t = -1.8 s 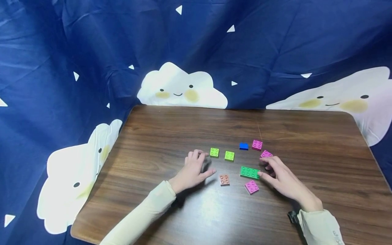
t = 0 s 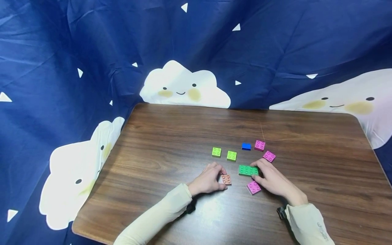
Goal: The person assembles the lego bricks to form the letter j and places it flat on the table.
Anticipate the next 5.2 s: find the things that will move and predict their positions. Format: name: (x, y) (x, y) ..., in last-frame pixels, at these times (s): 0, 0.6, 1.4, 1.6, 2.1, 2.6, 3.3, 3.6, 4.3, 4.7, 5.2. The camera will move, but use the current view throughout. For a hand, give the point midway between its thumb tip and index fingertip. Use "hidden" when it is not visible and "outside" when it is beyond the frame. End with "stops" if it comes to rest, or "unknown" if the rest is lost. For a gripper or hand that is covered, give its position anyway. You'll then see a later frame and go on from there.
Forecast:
long green lego brick: (249, 170) (242, 169) (239, 170) (239, 170) (239, 171) stops
orange square lego brick: (226, 180) (225, 179) (224, 179) (224, 179) (223, 174) (225, 169) (229, 170) stops
left hand: (230, 182) (230, 182) (229, 181) (228, 181) (228, 176) (230, 171) (233, 172) (233, 172) (234, 173) (235, 173) (237, 173)
right hand: (256, 171) (249, 170) (246, 171) (246, 171) (246, 173) stops

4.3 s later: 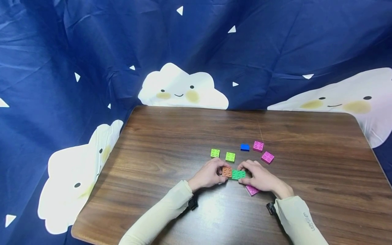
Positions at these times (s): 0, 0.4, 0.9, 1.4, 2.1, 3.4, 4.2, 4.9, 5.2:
pink square lego brick: (252, 189) (252, 189) (252, 189) (252, 189) (252, 189) (253, 188) (253, 180) (246, 176) (247, 176)
right hand: (243, 176) (243, 176) (243, 176) (243, 176) (254, 173) (256, 190) (255, 181) (248, 178) (249, 177)

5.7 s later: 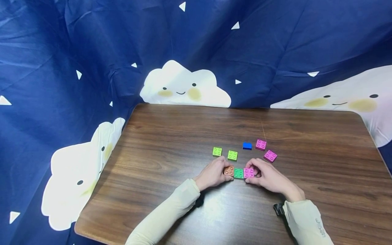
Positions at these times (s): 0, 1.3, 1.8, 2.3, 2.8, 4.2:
right hand: (250, 176) (250, 175) (251, 175) (250, 175) (256, 166) (274, 157)

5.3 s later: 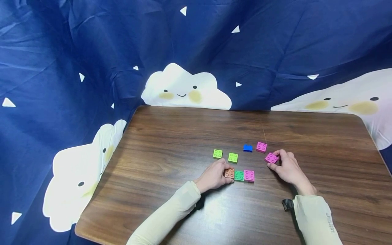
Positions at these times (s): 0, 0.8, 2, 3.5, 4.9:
pink square lego brick: (272, 159) (276, 158) (257, 165) (250, 173) (250, 174)
right hand: (276, 160) (279, 158) (261, 166) (254, 175) (254, 175)

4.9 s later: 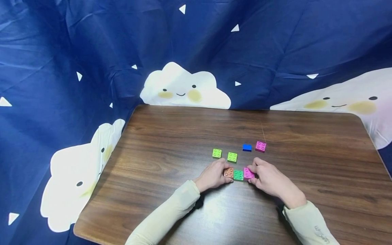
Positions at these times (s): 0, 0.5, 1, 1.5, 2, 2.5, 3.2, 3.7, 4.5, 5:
left hand: (236, 177) (236, 177) (237, 177) (237, 177) (236, 176) (235, 177) (236, 175) (221, 152) stops

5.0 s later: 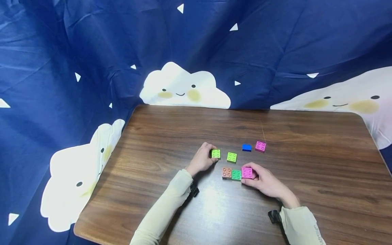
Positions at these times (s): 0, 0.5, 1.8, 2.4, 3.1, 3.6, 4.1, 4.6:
lime green square lego brick: (216, 154) (218, 153) (243, 165) (247, 169) stops
left hand: (221, 155) (224, 154) (249, 166) (253, 169) (254, 172) (254, 173) stops

